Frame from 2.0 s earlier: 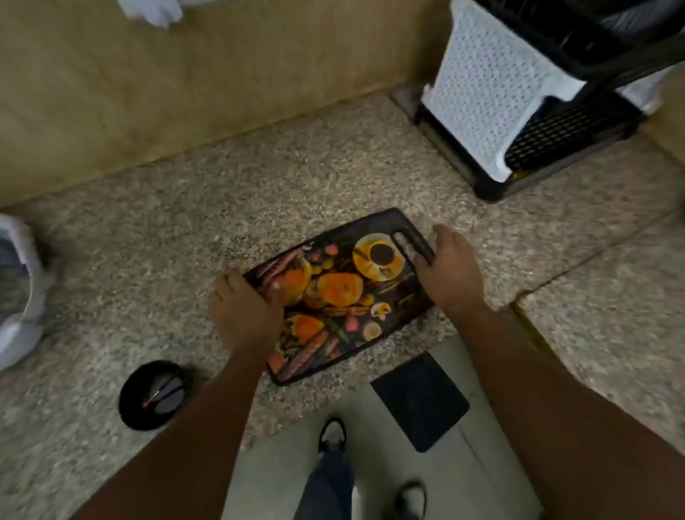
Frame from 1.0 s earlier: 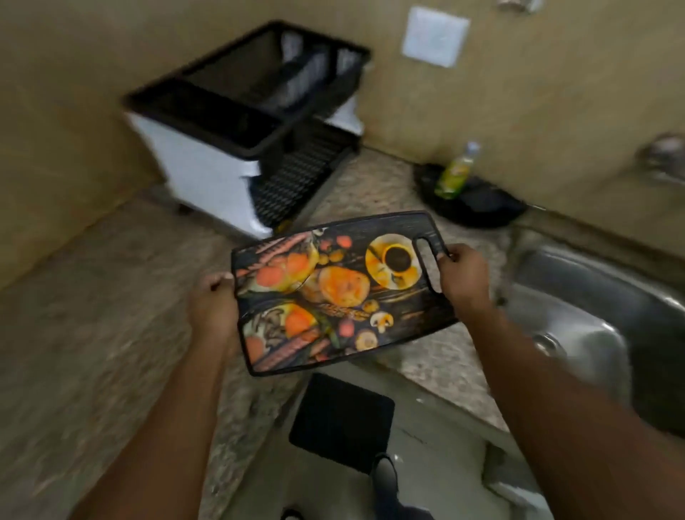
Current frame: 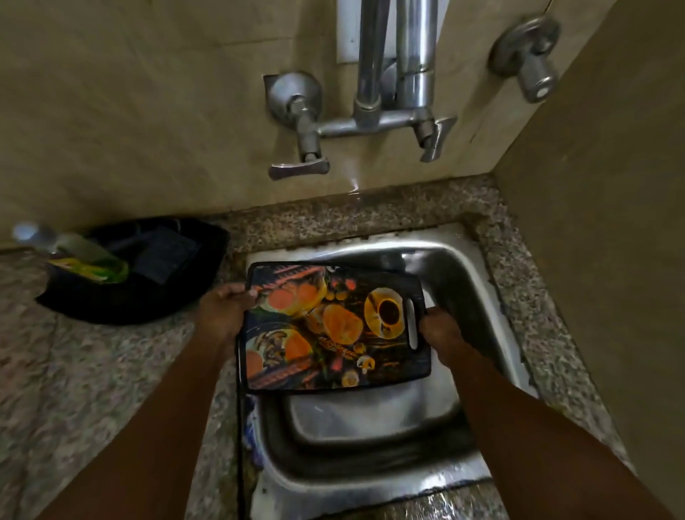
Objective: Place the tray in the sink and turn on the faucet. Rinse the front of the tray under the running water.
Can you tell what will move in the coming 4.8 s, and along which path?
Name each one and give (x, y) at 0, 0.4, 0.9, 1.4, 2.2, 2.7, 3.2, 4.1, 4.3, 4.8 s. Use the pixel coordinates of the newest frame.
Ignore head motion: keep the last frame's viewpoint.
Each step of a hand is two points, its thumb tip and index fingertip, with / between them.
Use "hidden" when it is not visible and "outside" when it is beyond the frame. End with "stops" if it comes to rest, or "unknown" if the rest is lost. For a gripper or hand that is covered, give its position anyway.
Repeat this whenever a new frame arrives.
black-rimmed patterned cutting board tray: (336, 326) (339, 331) (341, 323) (348, 324) (351, 333) (361, 331) (364, 319) (359, 338) (359, 330) (356, 328)
metal faucet lever handle: (438, 139) (438, 139) (438, 139) (440, 133) (442, 138) (445, 140) (452, 135) stops
left hand: (257, 294)/(251, 293) (268, 298)/(265, 300) (278, 287)/(270, 287) (293, 281)/(299, 282) (289, 294)/(297, 292) (300, 293)/(307, 289) (305, 258)/(317, 265) (292, 283)/(293, 282) (289, 277)/(289, 276) (290, 274)/(292, 273)
right hand: (423, 319)/(418, 324) (417, 332)/(411, 334) (447, 197)/(440, 203) (424, 128)/(453, 98) (450, 123)/(463, 105) (454, 128)/(439, 126) (326, 294)/(343, 266) (370, 282)/(393, 285) (326, 295)/(354, 281) (332, 288)/(361, 278)

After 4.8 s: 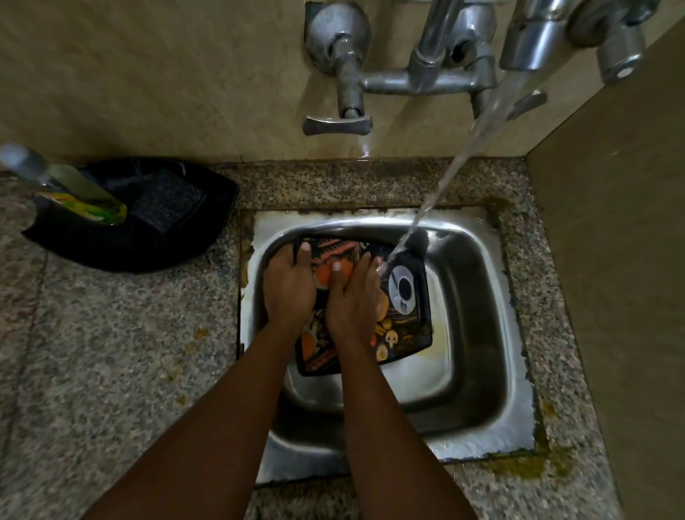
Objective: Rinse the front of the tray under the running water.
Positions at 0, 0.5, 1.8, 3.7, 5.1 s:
black-rimmed patterned cutting board tray: (363, 306) (361, 307) (353, 312) (394, 297) (379, 322)
left hand: (302, 242)/(302, 241) (296, 240)/(295, 242) (281, 250)/(287, 256) (296, 244)/(299, 247) (356, 244)/(348, 215)
right hand: (342, 262)/(373, 254) (346, 281)/(371, 260) (341, 302)/(374, 291) (501, 273)/(477, 268) (380, 259)/(405, 242)

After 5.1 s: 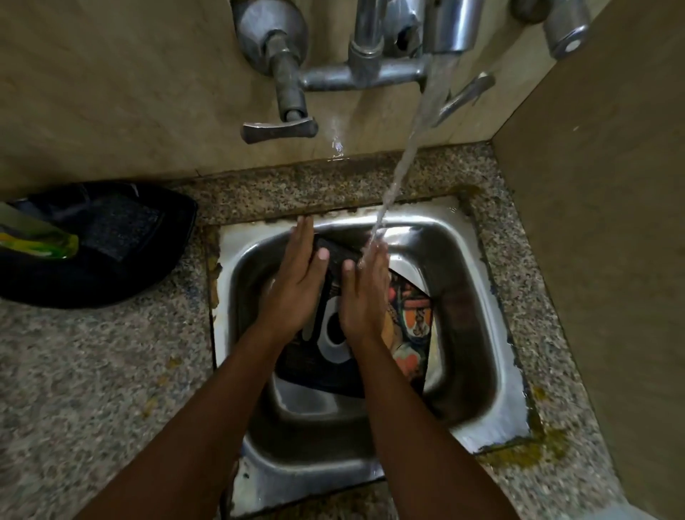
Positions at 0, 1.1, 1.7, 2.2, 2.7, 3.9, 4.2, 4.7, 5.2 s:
black-rimmed patterned cutting board tray: (359, 327) (362, 322) (343, 301) (340, 301) (341, 305) (335, 306) (336, 315) stops
left hand: (324, 250)/(314, 220) (337, 251)/(330, 220) (286, 246)/(286, 217) (271, 252)/(278, 223) (273, 259)/(273, 235) (260, 262)/(262, 244) (258, 277)/(265, 257) (258, 286)/(254, 267) (261, 279)/(260, 261)
right hand: (353, 262)/(378, 240) (357, 256)/(379, 229) (345, 257)/(352, 239) (328, 260)/(346, 235) (331, 281)/(351, 261) (349, 310)/(378, 292) (380, 298)/(407, 297) (392, 300)/(418, 301) (352, 325)/(375, 295)

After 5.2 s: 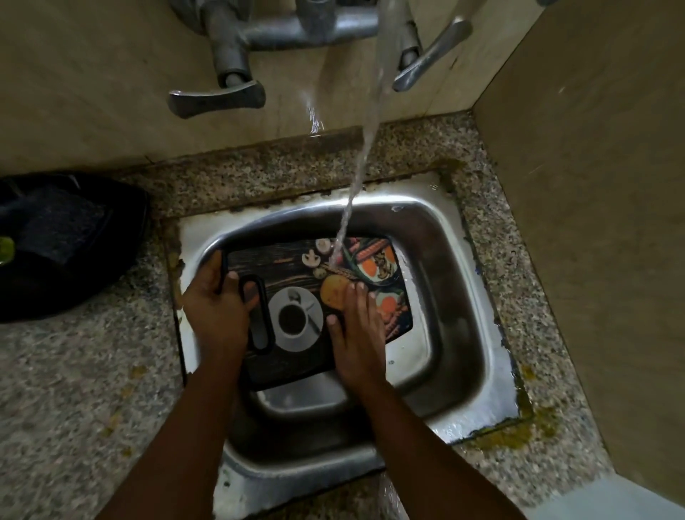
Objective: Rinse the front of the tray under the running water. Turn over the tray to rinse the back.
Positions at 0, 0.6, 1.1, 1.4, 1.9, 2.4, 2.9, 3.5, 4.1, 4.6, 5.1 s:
black-rimmed patterned cutting board tray: (320, 308) (320, 310) (331, 312) (328, 309) (329, 306) (322, 285) (309, 317) (324, 301) (320, 301) (321, 299) (324, 294)
left hand: (231, 274)/(229, 254) (232, 272)/(229, 253) (243, 270)/(232, 248) (238, 265)/(226, 244) (256, 250)/(246, 237) (229, 203)/(238, 268) (216, 266)/(228, 277) (249, 259)/(257, 263) (241, 263)/(257, 264) (247, 262)/(262, 268) (229, 244)/(269, 252)
right hand: (333, 315)/(357, 282) (347, 307)/(382, 300) (374, 260)/(397, 259) (274, 274)/(295, 235) (411, 221)/(398, 235) (401, 264)/(401, 263) (403, 335)/(412, 329) (351, 276)/(379, 267) (280, 266)/(306, 233) (316, 242)/(349, 233) (299, 237)/(331, 211)

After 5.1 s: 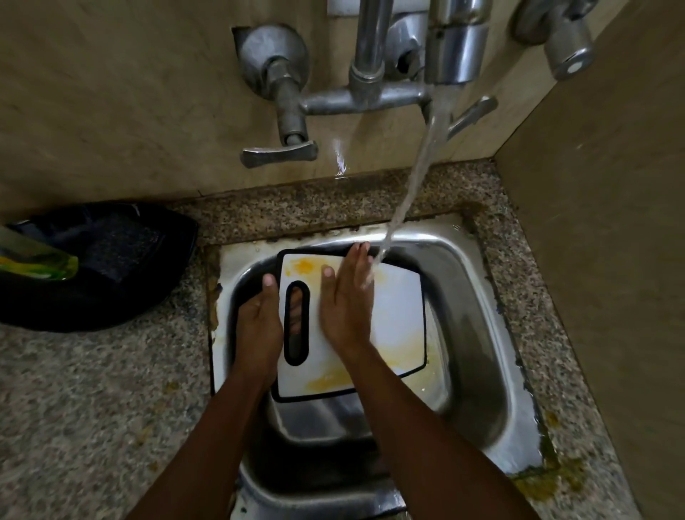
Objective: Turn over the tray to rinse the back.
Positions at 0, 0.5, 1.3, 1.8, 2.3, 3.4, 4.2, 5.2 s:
black-rimmed patterned cutting board tray: (351, 323) (354, 325) (372, 318) (411, 320) (415, 320) (420, 322) (371, 314) (373, 310)
left hand: (269, 271)/(302, 280) (291, 281)/(308, 293) (256, 277)/(272, 295) (438, 305)/(408, 261) (386, 300)/(359, 263) (299, 242)/(301, 269) (241, 259)/(269, 284) (307, 257)/(297, 231)
right hand: (330, 267)/(360, 244) (381, 289)/(400, 278) (490, 256)/(475, 280) (517, 241)/(510, 279) (519, 244)/(510, 277) (536, 254)/(523, 276) (302, 274)/(345, 232) (394, 211)/(396, 211)

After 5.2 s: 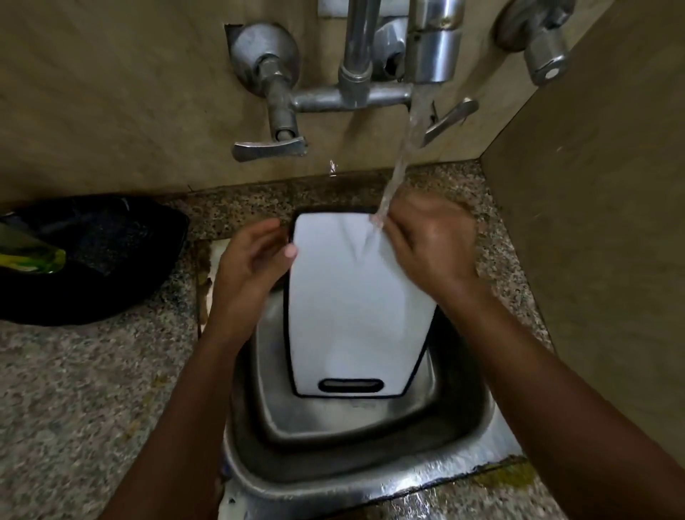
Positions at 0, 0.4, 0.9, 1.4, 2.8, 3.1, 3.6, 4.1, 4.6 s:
black-rimmed patterned cutting board tray: (359, 303) (345, 308) (333, 316) (346, 329) (357, 298) (328, 300) (340, 262) (345, 286) (353, 291)
left hand: (294, 251)/(285, 226) (293, 254)/(301, 246) (281, 282)/(283, 274) (296, 290)/(303, 278) (316, 251)/(310, 250) (263, 273)/(262, 264) (299, 252)/(290, 169) (293, 275)/(281, 277) (312, 312)/(305, 306)
right hand: (379, 207)/(381, 208) (328, 229)/(322, 202) (342, 264)/(383, 256) (354, 266)/(389, 249) (412, 253)/(422, 234) (378, 297)/(372, 280) (371, 252)/(373, 240) (387, 270)/(391, 254) (366, 258)/(378, 248)

